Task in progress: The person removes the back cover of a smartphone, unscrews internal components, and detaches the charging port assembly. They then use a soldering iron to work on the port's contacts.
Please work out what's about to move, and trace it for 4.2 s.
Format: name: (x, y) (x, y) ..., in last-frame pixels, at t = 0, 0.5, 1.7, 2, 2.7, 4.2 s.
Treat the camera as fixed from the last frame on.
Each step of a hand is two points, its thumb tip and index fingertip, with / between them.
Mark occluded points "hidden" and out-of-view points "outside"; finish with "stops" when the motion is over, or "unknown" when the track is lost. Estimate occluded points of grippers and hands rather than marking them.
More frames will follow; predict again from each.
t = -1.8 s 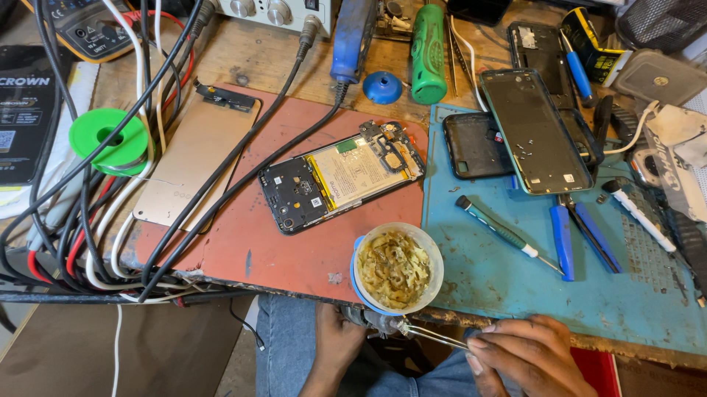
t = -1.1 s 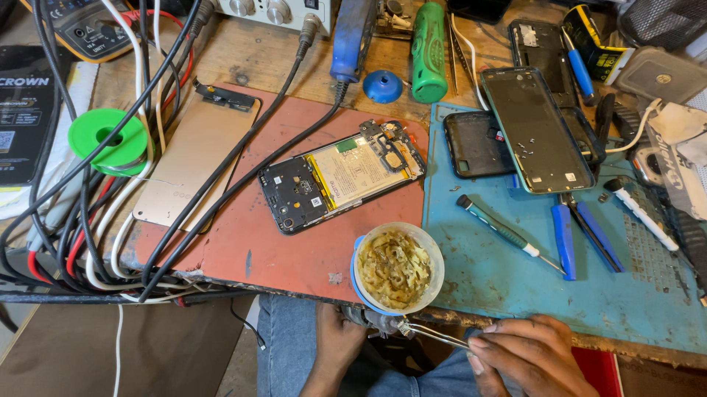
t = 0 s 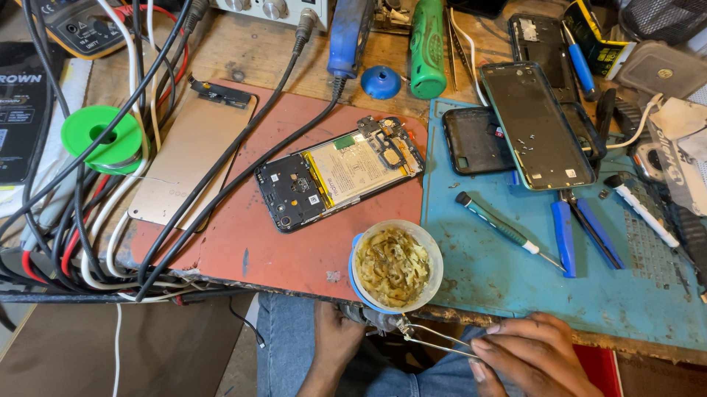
metal tweezers: (444, 342) (446, 340) (443, 342) (451, 359) (436, 362) (438, 356)
right hand: (474, 355)/(484, 344) (471, 357)/(485, 354) (471, 365)/(482, 363) (469, 383)/(480, 386) (450, 385)/outside (451, 386)/(461, 387)

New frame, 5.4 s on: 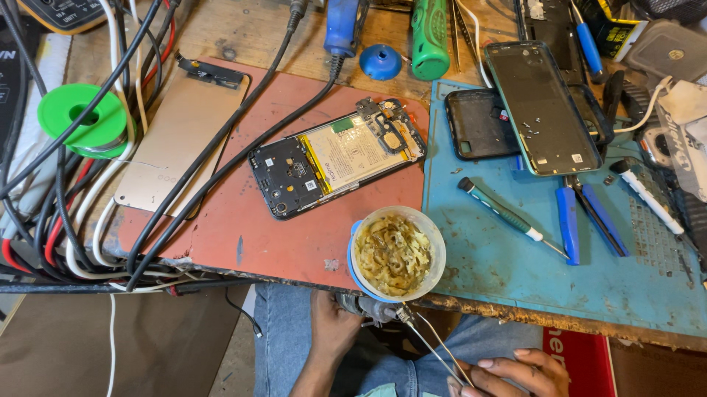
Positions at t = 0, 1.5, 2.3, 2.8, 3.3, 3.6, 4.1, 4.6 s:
metal tweezers: (440, 351) (436, 349) (438, 352) (459, 360) (469, 358) (454, 356) (500, 327) (500, 332)
right hand: (458, 380)/(464, 388) (461, 369)/(467, 380) (458, 380)/(465, 390) (485, 374)/(488, 378) (478, 375)/(497, 361) (466, 374)/(484, 365) (502, 343)/(522, 336) (501, 339)/(521, 334)

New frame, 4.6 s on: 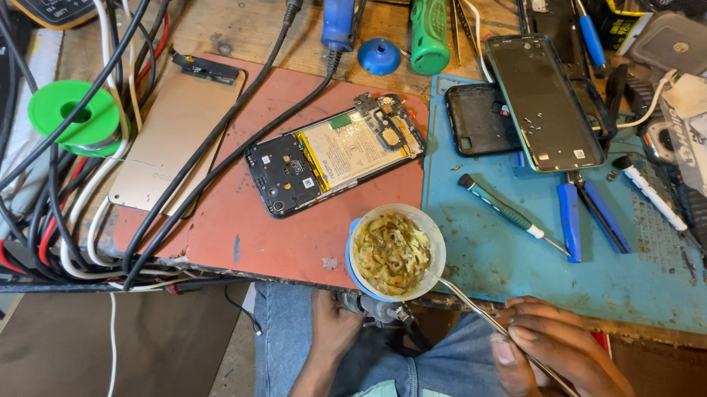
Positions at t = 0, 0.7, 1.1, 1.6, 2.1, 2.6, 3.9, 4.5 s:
metal tweezers: (499, 329) (500, 340) (449, 357) (436, 352) stops
right hand: (500, 336)/(520, 331) (530, 368)/(544, 336) (462, 386)/(484, 371) (446, 375)/(468, 373) (445, 374)/(465, 375) (444, 375)/(462, 378) (438, 376)/(463, 382) (437, 375)/(460, 376)

